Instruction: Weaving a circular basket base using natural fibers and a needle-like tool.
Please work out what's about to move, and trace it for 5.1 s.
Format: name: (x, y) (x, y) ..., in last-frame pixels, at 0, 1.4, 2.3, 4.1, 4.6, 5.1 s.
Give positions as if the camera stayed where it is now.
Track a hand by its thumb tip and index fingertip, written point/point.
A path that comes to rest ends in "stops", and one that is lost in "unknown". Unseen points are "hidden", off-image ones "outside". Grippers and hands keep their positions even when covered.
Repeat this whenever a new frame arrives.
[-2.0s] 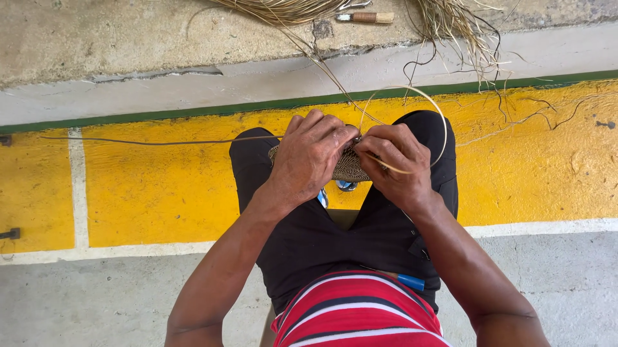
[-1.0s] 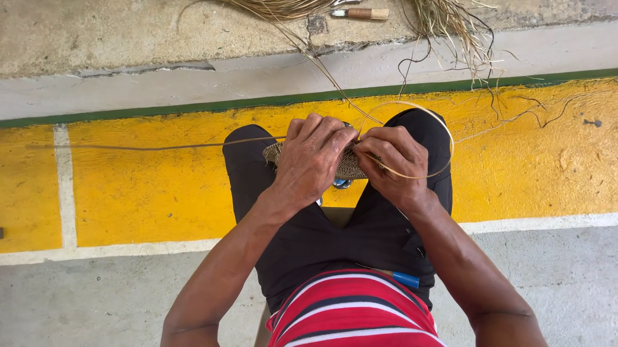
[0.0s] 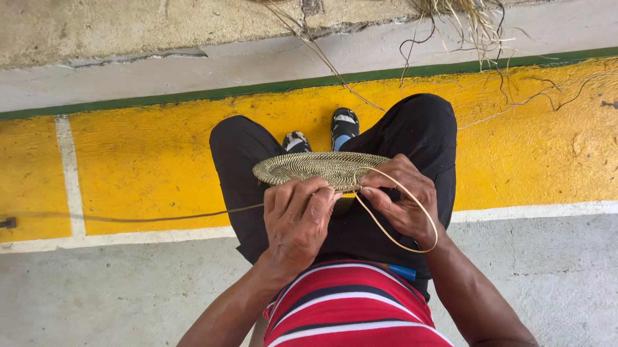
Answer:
round woven basket base: (326, 171) (320, 160) (326, 158) (324, 151) stops
pale weaving fiber strand: (433, 231) (424, 193) (421, 200) hidden (420, 71) (410, 67)
left hand: (339, 198)/(333, 190) (339, 159)/(339, 146) (340, 142)/(358, 131) (331, 132)/(340, 120) stops
right hand: (360, 194)/(364, 183) (359, 144)/(355, 141) (375, 121)/(366, 114) (505, 15)/outside (353, 140)/(357, 135) (349, 136)/(351, 131)

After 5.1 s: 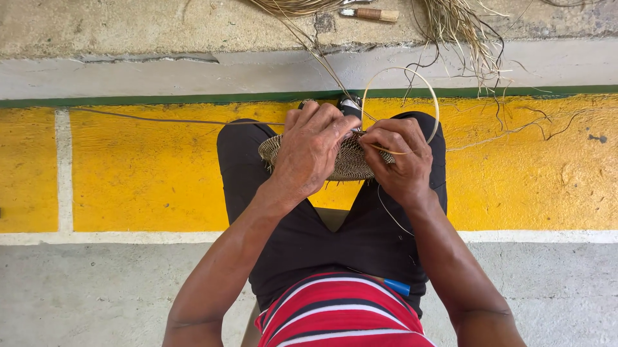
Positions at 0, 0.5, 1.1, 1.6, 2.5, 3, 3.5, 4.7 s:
round woven basket base: (333, 156) (332, 161) (335, 158) (340, 159) (344, 163) stops
blue-handled awl: (389, 284) (389, 284) (389, 284) (390, 256) (393, 195) (390, 191) (388, 194) (383, 193)
pale weaving fiber strand: (425, 82) (435, 80) (382, 94) (401, 76) (447, 81) (436, 71) (435, 72) (428, 83)
left hand: (345, 136)/(355, 122) (354, 133)/(348, 131) (356, 142)/(351, 133) (375, 147)/(356, 132) (370, 166)/(363, 152) (335, 168)/(318, 157) (368, 164)/(347, 151) (363, 170)/(350, 160)
right hand: (362, 142)/(365, 137) (365, 147)/(369, 139) (378, 153)/(384, 151) (383, 287)/(379, 276) (379, 193)/(380, 171) (376, 190)/(377, 165) (387, 187)/(378, 167) (375, 197)/(374, 170)

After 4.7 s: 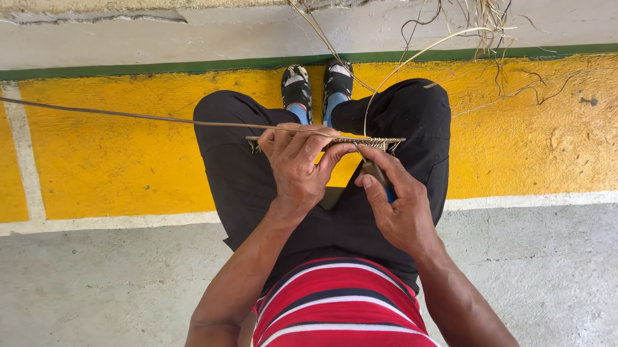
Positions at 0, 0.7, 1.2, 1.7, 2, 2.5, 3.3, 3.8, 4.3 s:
blue-handled awl: (377, 176) (365, 167) (359, 168) (362, 172) (356, 174) (352, 175) (378, 171) (369, 168) (369, 169)
pale weaving fiber strand: (430, 46) (426, 32) (427, 36) (427, 45) (423, 43) (425, 45) (451, 71) (442, 66) (445, 77)
left hand: (352, 148)/(339, 137) (351, 146)/(341, 133) (349, 146)/(338, 130) (346, 144)/(336, 133) (343, 139)/(331, 128) (342, 138)/(331, 129) (363, 139)/(339, 122) (354, 141)/(340, 130) (352, 140)/(344, 129)
right hand: (365, 178)/(365, 148) (365, 172)/(362, 148) (359, 171)/(358, 142) (360, 167)/(359, 139) (358, 171)/(355, 140) (358, 169)/(356, 137) (379, 171)/(375, 139) (370, 173)/(363, 145) (369, 172)/(363, 143)

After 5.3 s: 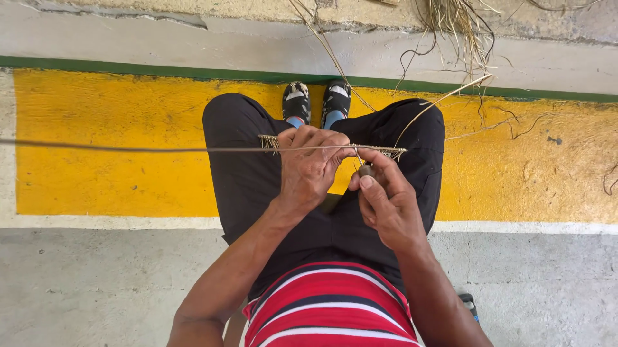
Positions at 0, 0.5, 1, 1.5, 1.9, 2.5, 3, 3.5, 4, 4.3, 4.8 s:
round woven basket base: (332, 147) (334, 147) (334, 147) (338, 148) (337, 145) (337, 143) (341, 141) stops
blue-handled awl: (367, 173) (373, 182) (368, 175) (371, 177) (371, 175) (371, 172) (378, 179) (377, 175) (374, 177) (369, 171) (369, 173)
pale weaving fiber strand: (439, 100) (446, 107) (443, 97) (444, 103) (442, 97) (447, 94) (455, 93) stops

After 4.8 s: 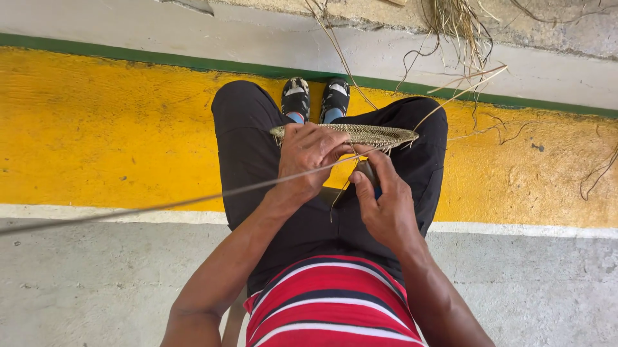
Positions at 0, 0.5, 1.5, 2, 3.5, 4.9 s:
round woven basket base: (344, 136) (346, 136) (364, 147) (353, 159) (353, 144) (362, 146)
blue-handled awl: (367, 173) (367, 174) (376, 266) stops
pale weaving fiber strand: (457, 95) (460, 95) hidden hidden (479, 60) (438, 162)
left hand: (351, 152)/(348, 136) (347, 147)/(346, 134) (320, 116)/(311, 113) (359, 194)/(357, 178) (377, 118)/(383, 113) (394, 127)/(387, 120)
right hand: (358, 174)/(360, 147) (356, 177)/(359, 147) (420, 214)/(421, 204) (387, 180)/(393, 168) (407, 143)/(421, 140) (387, 122)/(377, 120)

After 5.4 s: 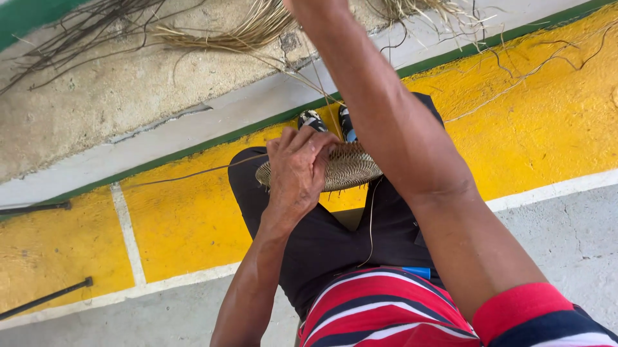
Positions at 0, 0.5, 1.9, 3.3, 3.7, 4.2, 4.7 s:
pale weaving fiber strand: (321, 82) hidden (385, 197) hidden (361, 59) (379, 80) (400, 196)
left hand: (332, 146)/(336, 141) (326, 142)/(339, 134) (328, 152)/(344, 140) (327, 133)/(332, 121) (319, 143)/(333, 128) (316, 145)/(335, 129) (321, 159)/(344, 143)

